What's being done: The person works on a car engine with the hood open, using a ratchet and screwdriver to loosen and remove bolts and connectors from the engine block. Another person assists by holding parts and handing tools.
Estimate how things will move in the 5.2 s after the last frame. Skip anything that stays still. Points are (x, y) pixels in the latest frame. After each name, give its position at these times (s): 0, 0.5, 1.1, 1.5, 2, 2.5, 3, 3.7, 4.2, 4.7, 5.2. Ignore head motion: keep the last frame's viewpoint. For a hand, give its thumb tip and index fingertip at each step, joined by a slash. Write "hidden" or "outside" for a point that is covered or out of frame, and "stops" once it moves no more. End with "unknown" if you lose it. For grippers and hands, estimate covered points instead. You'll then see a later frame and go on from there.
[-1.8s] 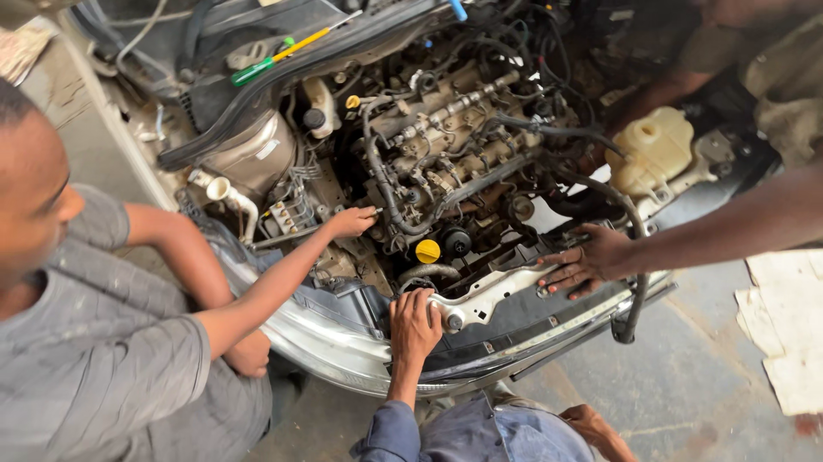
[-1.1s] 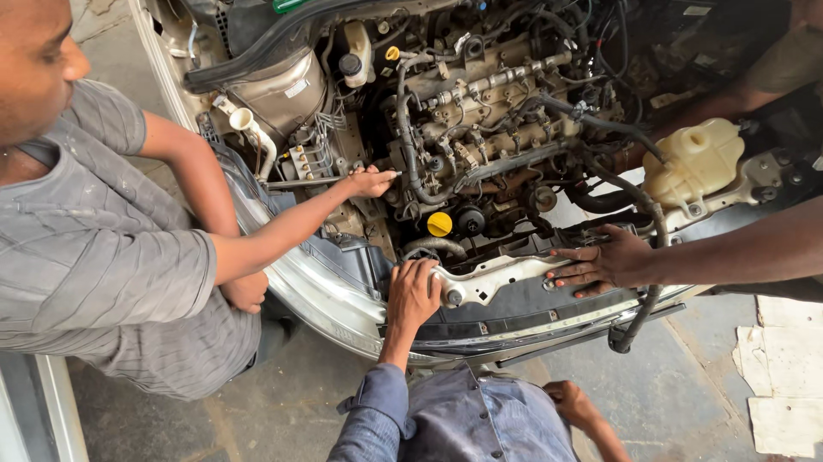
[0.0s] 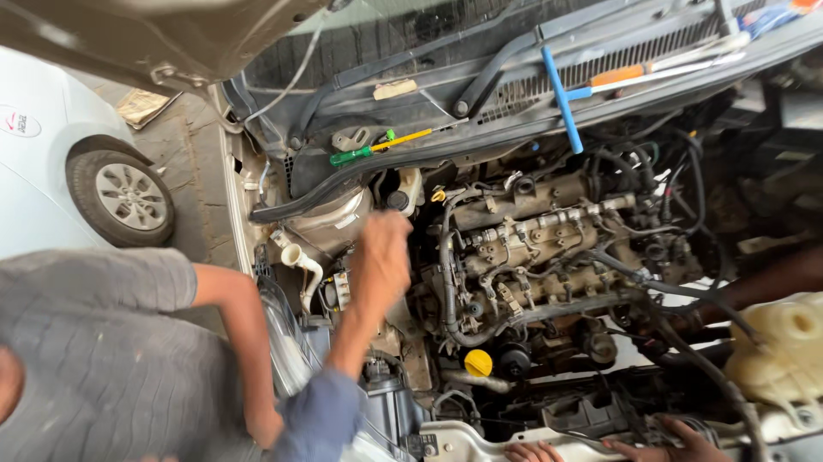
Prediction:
screwdriver with green handle and yellow shaft: (385, 145) (397, 143) (368, 193) (449, 431) outside (520, 411) (510, 397) (511, 384) (514, 364) (500, 369) (506, 373)
left hand: (394, 230)/(405, 218) (390, 141)/(397, 125) (382, 240)/(377, 227) (471, 461)/(468, 448) outside/(476, 456) outside/(457, 444) stops
right hand: (632, 386)/(563, 421) (645, 386)/(571, 426) (552, 431)/(532, 406) outside/(489, 446) outside (506, 432)/(518, 396) (497, 415)/(515, 388) (494, 394)/(513, 380) (497, 363)/(514, 355) (482, 371)/(498, 358) (488, 375)/(505, 362)

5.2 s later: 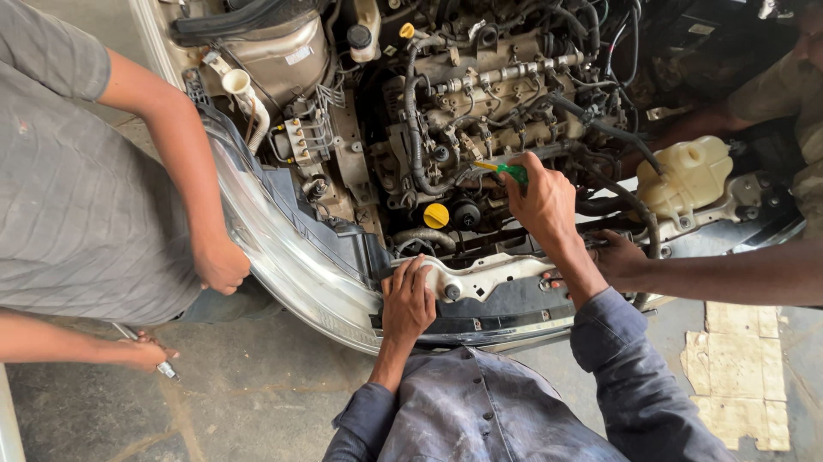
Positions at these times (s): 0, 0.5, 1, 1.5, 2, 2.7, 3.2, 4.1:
screwdriver with green handle and yellow shaft: (491, 167) (492, 157) (492, 162) (493, 148) (489, 148) (485, 134) (484, 130) (484, 122)
right hand: (484, 154)/(500, 143) (486, 141)/(501, 130) (484, 146)/(498, 135) (470, 109)/(512, 119) (477, 134)/(469, 122) (467, 60)/(495, 43) (505, 12)/(489, 25) outside/(482, 14)

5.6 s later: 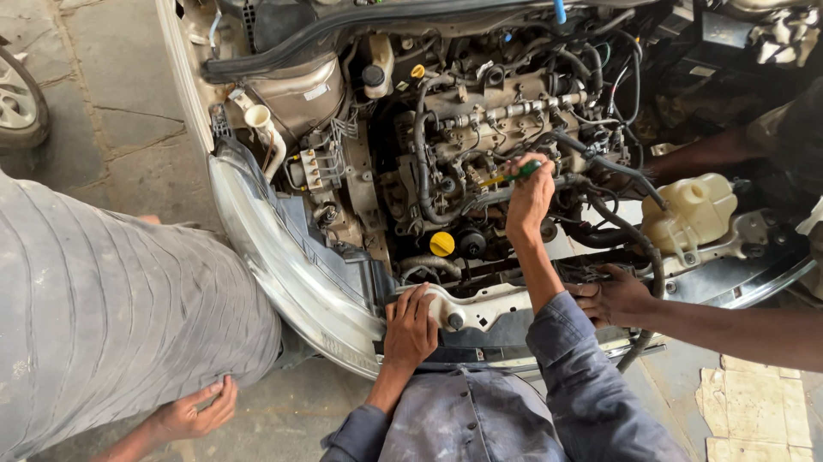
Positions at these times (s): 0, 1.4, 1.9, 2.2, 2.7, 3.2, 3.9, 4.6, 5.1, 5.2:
screwdriver with green handle and yellow shaft: (499, 178) (582, 302) (471, 248) (399, 274) (560, 414) (551, 374) (520, 374) (471, 330) (479, 317) (476, 316)
left hand: (437, 300)/(441, 274) (458, 289)/(474, 286) (407, 302)/(420, 308) (416, 342)/(423, 339) (473, 369)/(479, 364) (460, 347)/(474, 363) (433, 313)/(448, 334) (557, 322)/(576, 286) (556, 319)/(572, 285) (552, 321)/(566, 286)
right hand: (577, 100)/(517, 111) (732, 306)/(703, 333) (589, 215)/(557, 248) (491, 211)/(469, 253) (682, 442)/(639, 444) (661, 366)/(627, 375) (538, 390)/(533, 383) (463, 359)/(458, 344) (465, 351)/(462, 339) (463, 350)/(461, 339)

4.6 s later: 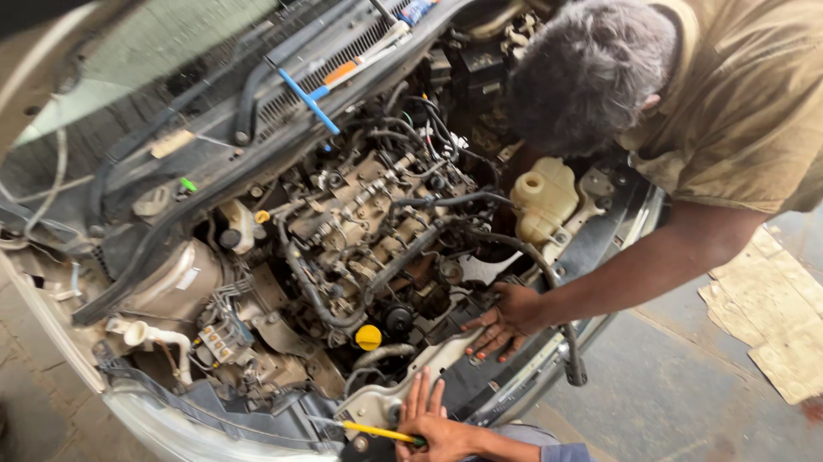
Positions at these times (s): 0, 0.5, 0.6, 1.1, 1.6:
screwdriver with green handle and yellow shaft: (383, 432) (385, 415) (385, 414) (386, 414) (392, 414)
left hand: (456, 378)/(448, 338) (450, 377)/(449, 338) (450, 380)/(447, 339) (466, 392)/(447, 343) (472, 396)/(445, 342)
right hand: outside/(378, 455) (380, 460)/(382, 446) (381, 460)/(383, 445) (373, 460)/(377, 446) (388, 454)/(388, 449)

